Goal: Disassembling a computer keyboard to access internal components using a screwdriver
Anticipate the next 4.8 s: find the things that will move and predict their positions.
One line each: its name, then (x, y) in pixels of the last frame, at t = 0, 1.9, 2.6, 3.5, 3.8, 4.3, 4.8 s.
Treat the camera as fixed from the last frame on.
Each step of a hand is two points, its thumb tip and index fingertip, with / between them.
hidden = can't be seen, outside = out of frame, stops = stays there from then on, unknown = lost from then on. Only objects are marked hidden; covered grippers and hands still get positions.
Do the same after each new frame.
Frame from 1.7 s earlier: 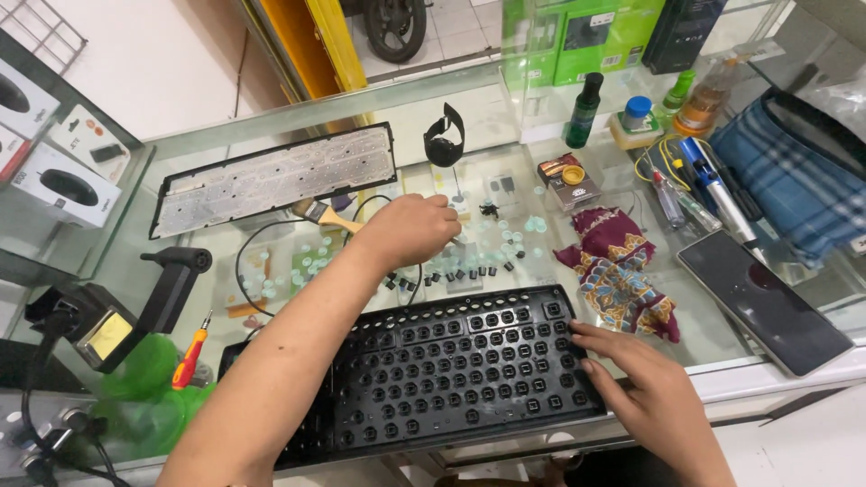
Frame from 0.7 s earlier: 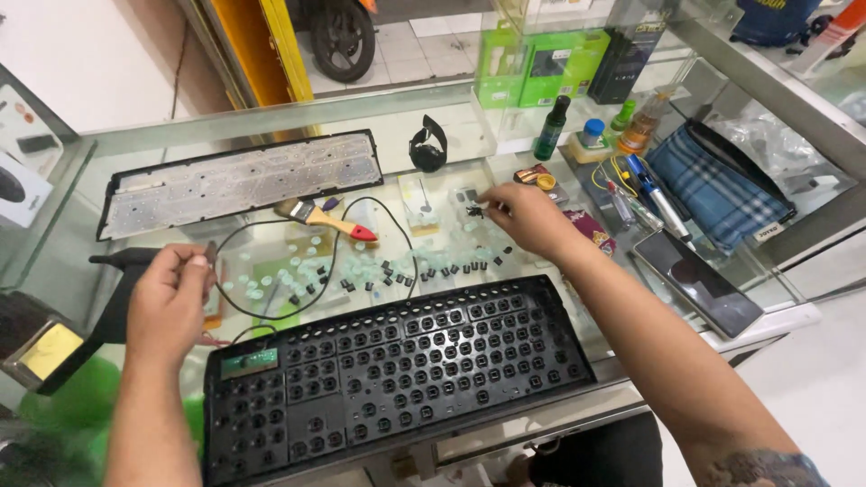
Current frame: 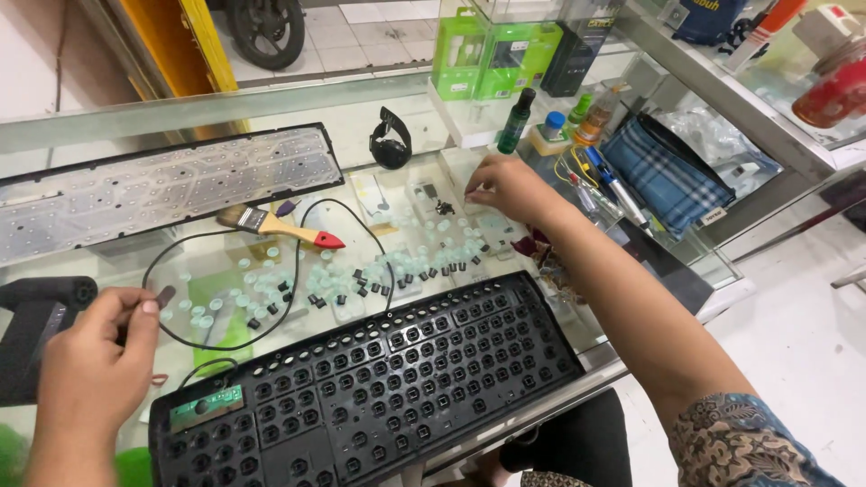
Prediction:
maroon patterned cloth: (539, 254) (553, 240) (583, 179) (539, 195) stops
flat metal strip: (162, 296) (146, 310) (166, 303) (152, 328) (157, 329) (123, 332) (67, 326)
black keyboard cable: (306, 214) (306, 214) (306, 214) (302, 214) (307, 199) (265, 201) (190, 440)
left hand: (145, 310)/(153, 307) (135, 312)/(138, 313) (150, 306)/(158, 311) (166, 336)/(159, 331) (157, 346)/(162, 331) (132, 337)/(131, 326) (76, 331)/(63, 331)
right hand: (466, 197)/(467, 192) (570, 280)/(563, 266) (605, 169)/(597, 141) (363, 228)/(370, 213) (362, 214)/(364, 204) (360, 235)/(347, 215) (344, 419)/(294, 433)

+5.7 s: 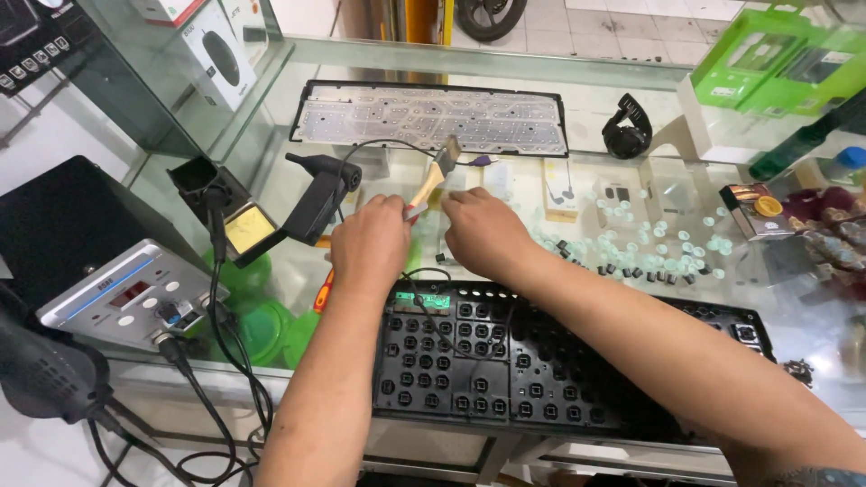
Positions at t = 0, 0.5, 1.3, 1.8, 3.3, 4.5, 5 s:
flat metal strip: (414, 211) (380, 192) (376, 193) (368, 189) (364, 196) stops
pile of mint rubber domes and black clips: (622, 248) (607, 248) (611, 251) (656, 237) (670, 261) (727, 218) (727, 218)
left hand: (404, 227)/(398, 220) (375, 205)/(369, 202) (371, 204)/(369, 204) (363, 205)/(361, 199) (365, 205)/(361, 206) (370, 205)/(364, 209) (374, 202)/(364, 211)
right hand: (455, 226)/(446, 215) (393, 236)/(384, 217) (603, 209)/(597, 195) (441, 267)/(441, 269) (610, 211)/(615, 213) (556, 287)/(543, 283) (610, 292)/(591, 288)

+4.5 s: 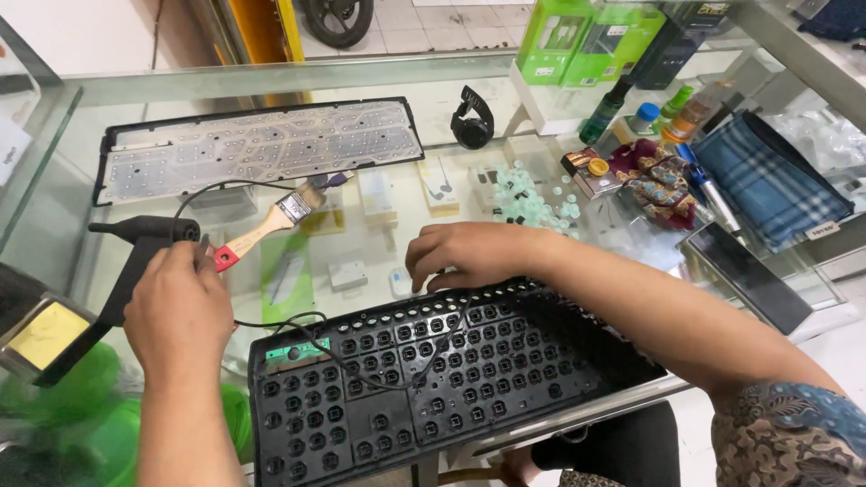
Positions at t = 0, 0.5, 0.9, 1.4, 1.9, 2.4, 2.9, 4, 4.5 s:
pile of mint rubber domes and black clips: (525, 198) (525, 198) (525, 198) (525, 198) (525, 198) (544, 200) (542, 199) (532, 184) (537, 186)
right hand: (427, 294)/(414, 292) (479, 283)/(461, 284) (494, 267)/(488, 266) (554, 268)/(545, 262) (528, 298)/(511, 284) (497, 249)/(502, 246) (476, 255)/(464, 253) (581, 199)/(554, 199) (593, 217)/(573, 211)

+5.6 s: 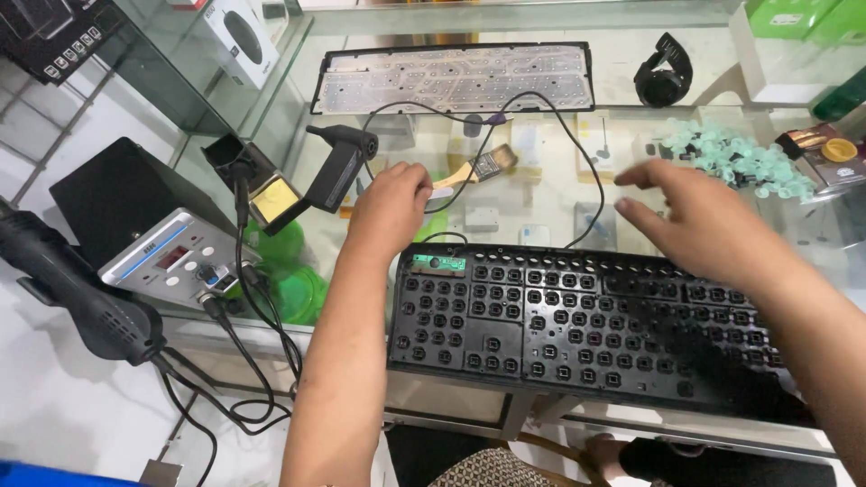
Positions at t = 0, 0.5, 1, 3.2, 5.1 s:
black keyboard: (589, 325) (589, 325) (649, 311) (618, 298) (608, 307)
left hand: (425, 190)/(423, 195) (417, 194)/(424, 193) (450, 266)/(450, 248) (421, 279)/(419, 250) unknown
right hand: (615, 207)/(616, 184) (757, 421)/(766, 378) (749, 407)/(757, 365) unknown

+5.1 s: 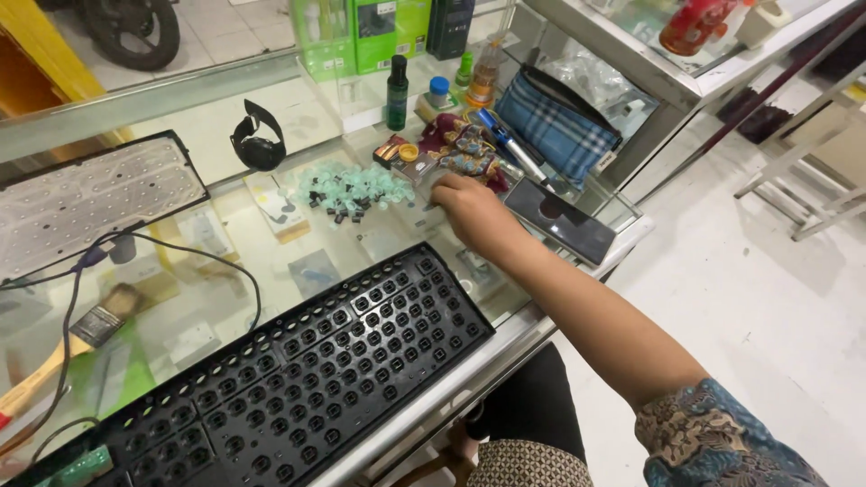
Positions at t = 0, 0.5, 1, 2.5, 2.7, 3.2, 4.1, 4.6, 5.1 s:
black keyboard: (277, 392) (277, 392) (277, 392) (277, 392) (277, 392) (277, 392) (291, 406) stops
right hand: (441, 205)/(432, 206) (366, 217)/(358, 211) (36, 423)/outside (118, 480)/(74, 462) (117, 480)/(72, 460) (119, 479)/(80, 457) (117, 477)/(96, 455) (112, 480)/(88, 462) (108, 482)/(85, 459)

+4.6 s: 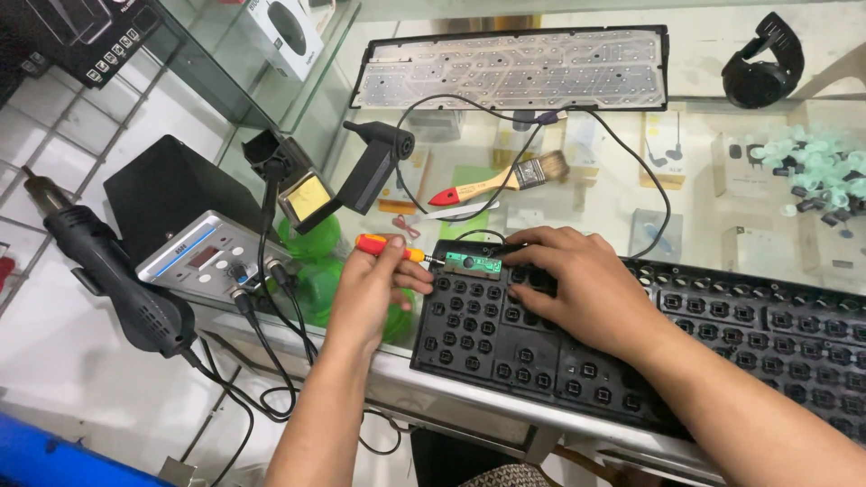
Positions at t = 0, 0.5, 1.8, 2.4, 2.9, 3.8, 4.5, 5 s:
black keyboard: (649, 345) (653, 347) (630, 249) (722, 184) (733, 162) (664, 330) (697, 336) (697, 336)
red and yellow screwdriver: (391, 249) (392, 247) (387, 301) (449, 294) (444, 298) (409, 291) (446, 310) (460, 302)
left hand: (397, 240)/(408, 251) (396, 236)/(406, 254) (406, 299)/(405, 279) (454, 324)/(462, 288) (450, 328)/(456, 294) (429, 289)/(423, 272) (470, 303)/(477, 279) (477, 305)/(480, 272)
right hand: (514, 292)/(505, 266) (514, 291)/(506, 264) (598, 273)/(589, 260) (695, 137)/(677, 130) (733, 81)/(715, 99) (557, 411)/(525, 369) (561, 274)/(553, 259) (534, 245)/(521, 237)

